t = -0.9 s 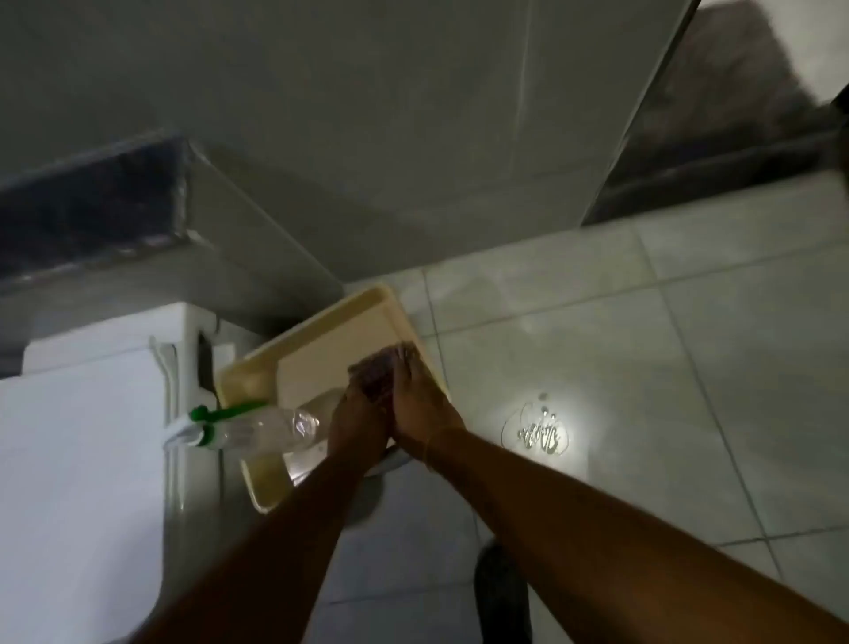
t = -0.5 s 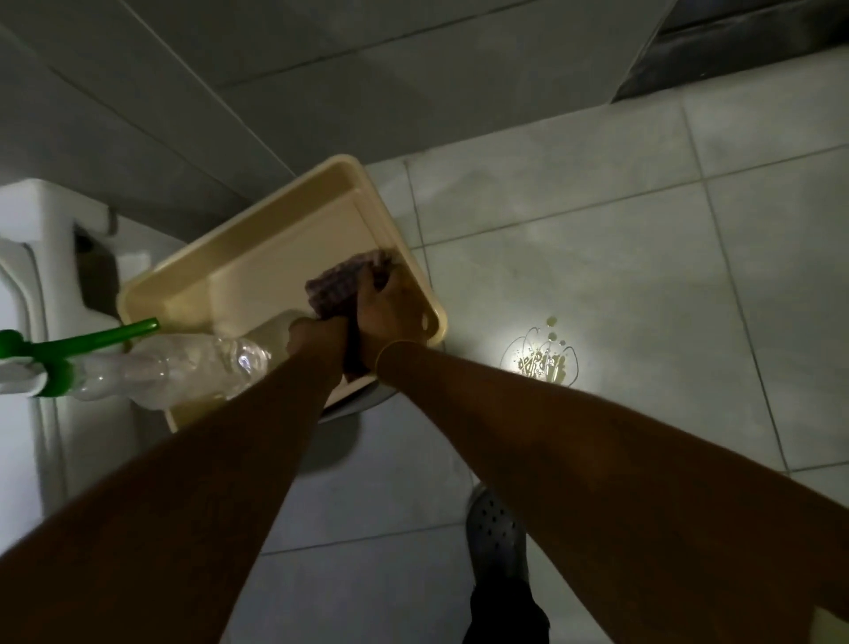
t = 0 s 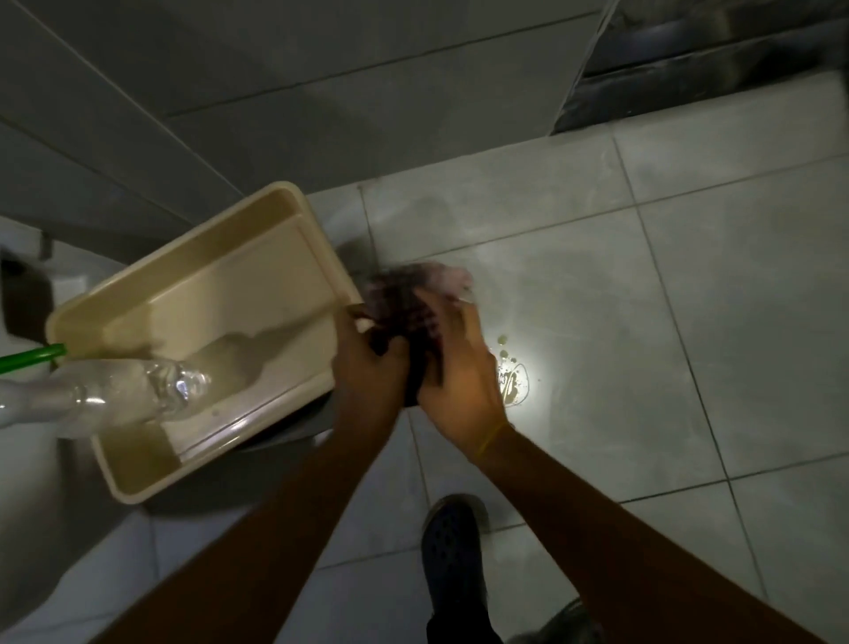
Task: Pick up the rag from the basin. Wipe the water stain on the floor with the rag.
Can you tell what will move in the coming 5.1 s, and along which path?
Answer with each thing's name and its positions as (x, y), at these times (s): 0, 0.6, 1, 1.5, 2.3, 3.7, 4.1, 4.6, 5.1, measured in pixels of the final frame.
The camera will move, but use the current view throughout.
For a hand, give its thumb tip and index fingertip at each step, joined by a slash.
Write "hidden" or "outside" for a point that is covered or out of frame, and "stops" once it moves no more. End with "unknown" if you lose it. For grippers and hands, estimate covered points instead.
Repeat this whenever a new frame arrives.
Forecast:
red checkered rag: (411, 312) (510, 448) (516, 352) (462, 408) (490, 363) (474, 357) (534, 438) (461, 410) (516, 363)
left hand: (409, 353)/(398, 327) (466, 456)/(443, 427) (464, 454)/(437, 423) (463, 453)/(433, 421) (463, 451)/(432, 419) (458, 442)/(426, 416) stops
right hand: (433, 364)/(435, 300) (492, 460)/(514, 426) (497, 364)/(520, 334) (449, 430)/(457, 393) (473, 380)/(492, 348) (458, 377)/(468, 341) (523, 458)/(524, 421) (460, 447)/(457, 410) (501, 383)/(514, 348)

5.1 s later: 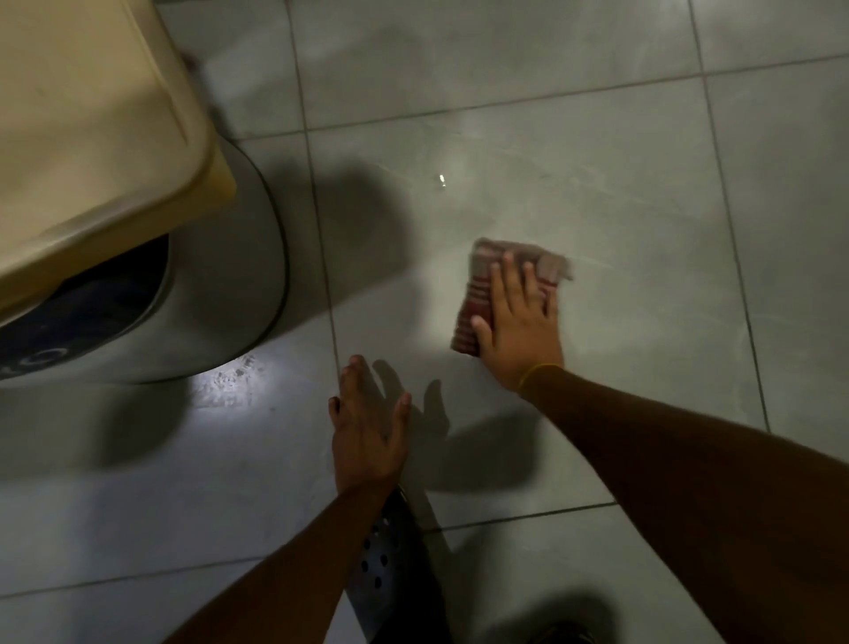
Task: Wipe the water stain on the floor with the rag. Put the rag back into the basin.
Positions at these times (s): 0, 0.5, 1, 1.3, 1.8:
red checkered rag: (503, 292) (510, 415) (522, 392) (491, 125) (12, 85)
left hand: (404, 393)/(357, 357) (467, 405)/(436, 379) (509, 377)/(482, 353) (432, 94)/(443, 31) outside/(16, 81)
right hand: (478, 320)/(502, 270) (523, 444)/(550, 399) (519, 386)/(530, 368) (510, 146)/(481, 46) (66, 132)/(37, 16)

